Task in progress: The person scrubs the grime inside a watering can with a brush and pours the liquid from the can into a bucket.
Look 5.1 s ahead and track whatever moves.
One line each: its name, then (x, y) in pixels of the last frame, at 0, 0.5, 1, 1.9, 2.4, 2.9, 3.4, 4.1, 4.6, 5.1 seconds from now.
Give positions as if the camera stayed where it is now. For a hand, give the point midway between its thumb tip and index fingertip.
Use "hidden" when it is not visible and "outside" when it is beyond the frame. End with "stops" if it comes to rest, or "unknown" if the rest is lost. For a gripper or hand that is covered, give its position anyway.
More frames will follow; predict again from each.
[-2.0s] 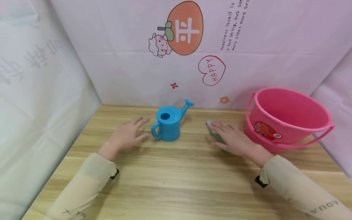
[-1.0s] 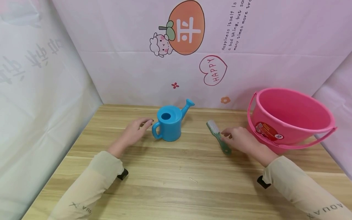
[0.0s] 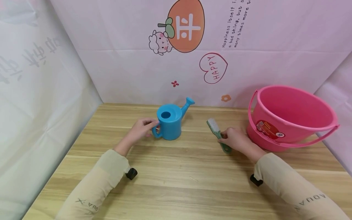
green scrub brush: (219, 134) (219, 134) (217, 136) (217, 137) (215, 133) (217, 127) (215, 121) (211, 107) (198, 100) (185, 99)
right hand: (223, 140) (223, 138) (222, 138) (223, 141) (223, 134) (224, 128) (224, 118) (221, 100) (209, 92) (195, 90)

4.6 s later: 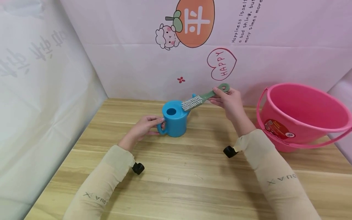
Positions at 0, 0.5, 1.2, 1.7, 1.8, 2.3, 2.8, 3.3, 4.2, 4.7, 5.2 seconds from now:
green scrub brush: (205, 97) (192, 96) (183, 95) (178, 95) (177, 95) (174, 95) (171, 100) (171, 101) (172, 104) (170, 109) (170, 108)
right hand: (217, 89) (202, 87) (191, 84) (184, 85) (182, 86) (177, 88) (174, 93) (173, 95) (173, 100) (173, 108) (174, 106)

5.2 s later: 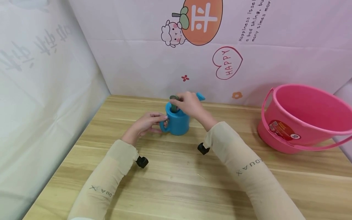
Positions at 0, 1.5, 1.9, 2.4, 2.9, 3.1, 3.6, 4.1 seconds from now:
right hand: (178, 104) (181, 96) (180, 98) (180, 94) stops

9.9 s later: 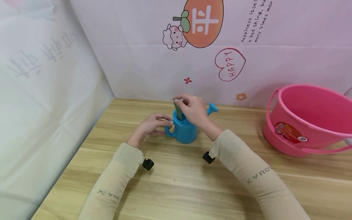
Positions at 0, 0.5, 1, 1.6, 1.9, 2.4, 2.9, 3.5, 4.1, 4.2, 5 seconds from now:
right hand: (179, 98) (179, 98) (182, 95) (184, 94) (181, 97) (182, 95) (181, 96) (180, 98) (182, 97) (180, 99) (182, 96)

